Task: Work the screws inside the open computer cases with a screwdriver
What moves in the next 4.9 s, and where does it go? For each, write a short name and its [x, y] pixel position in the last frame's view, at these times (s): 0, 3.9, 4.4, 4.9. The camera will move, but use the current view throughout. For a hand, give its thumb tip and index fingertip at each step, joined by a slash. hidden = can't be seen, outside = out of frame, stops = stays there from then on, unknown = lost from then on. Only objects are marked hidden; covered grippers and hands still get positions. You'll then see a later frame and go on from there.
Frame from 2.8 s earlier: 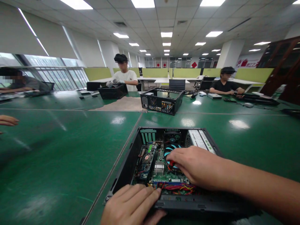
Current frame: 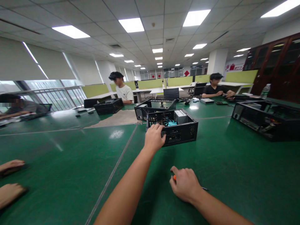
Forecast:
open black computer case with blue fan: [172, 128] hidden [172, 147] [176, 132]
orange and black screwdriver: [180, 180] [158, 169] hidden hidden
right hand: [173, 179]/[171, 172] [164, 173]/[156, 167] unknown

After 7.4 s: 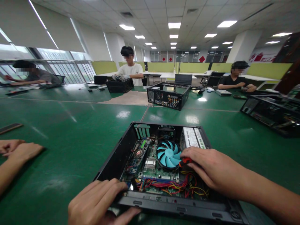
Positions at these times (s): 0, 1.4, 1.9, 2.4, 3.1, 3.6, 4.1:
open black computer case with blue fan: [166, 172] [219, 175] [215, 173] [212, 177] [214, 178] [210, 179] [197, 156]
orange and black screwdriver: [185, 161] hidden hidden [254, 142] [243, 146] [255, 170] [265, 190]
left hand: [134, 207]/[128, 191] [134, 156]/[139, 149] [165, 123]/[170, 126] [143, 162]/[147, 152] [185, 198]/[208, 160] [188, 183]/[200, 148] [168, 175]/[152, 144]

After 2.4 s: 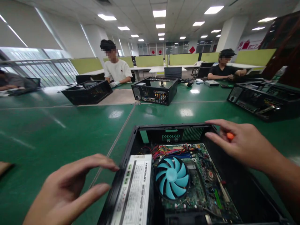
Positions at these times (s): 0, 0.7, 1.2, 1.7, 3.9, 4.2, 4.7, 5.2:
open black computer case with blue fan: [185, 181] [187, 181] [183, 184] [180, 154] [169, 160] [170, 161] [171, 161] [166, 160]
orange and black screwdriver: [230, 136] [219, 141] [233, 162] [244, 178] [185, 164] [178, 165] [182, 172] hidden
left hand: [105, 177]/[111, 164] [164, 201]/[190, 157] [160, 191]/[175, 150] [147, 180]/[127, 150] [109, 174]/[128, 162] [109, 172]/[128, 161] stops
right hand: [206, 135]/[204, 123] [213, 147]/[205, 136] unknown

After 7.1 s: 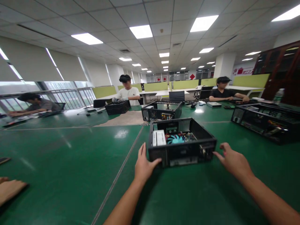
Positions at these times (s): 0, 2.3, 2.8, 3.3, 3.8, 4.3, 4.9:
open black computer case with blue fan: [181, 144] [193, 199] [186, 193] [188, 197] [189, 196] [185, 198] [183, 195]
orange and black screwdriver: hidden [237, 173] [221, 204] [221, 212] [212, 211] [184, 214] [177, 218]
left hand: [158, 161]/[147, 147] [126, 185]/[141, 175] [140, 175]/[148, 183] [141, 174]/[148, 183] [141, 174]/[147, 183] [141, 175]/[147, 185] [141, 176]/[147, 186]
right hand: [216, 159]/[220, 155] [225, 185]/[207, 161] [231, 213]/[214, 203] [232, 219]/[215, 209] [215, 222]/[217, 218] [208, 218]/[190, 218] outside

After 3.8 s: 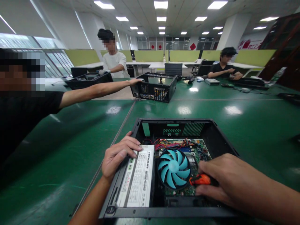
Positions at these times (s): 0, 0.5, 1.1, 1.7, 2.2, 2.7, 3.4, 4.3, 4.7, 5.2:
open black computer case with blue fan: [180, 172] [177, 173] [174, 170] [178, 174] [181, 174] [176, 153] [169, 114] [170, 116] [177, 149] [181, 153]
orange and black screwdriver: [199, 180] [177, 194] [167, 193] [161, 192] hidden hidden [203, 141] [200, 131] hidden hidden
left hand: [127, 153]/[135, 160] [128, 153]/[136, 162] [127, 155]/[136, 163] [127, 154]/[135, 163] outside/[114, 159] [132, 182]/[133, 162] [144, 145]/[140, 147] [148, 129]/[138, 122] [130, 176]/[123, 161] [167, 184]/[162, 174]
right hand: [201, 188]/[203, 185] [204, 198]/[183, 199] [166, 200]/[152, 208] [162, 198]/[160, 197] unknown

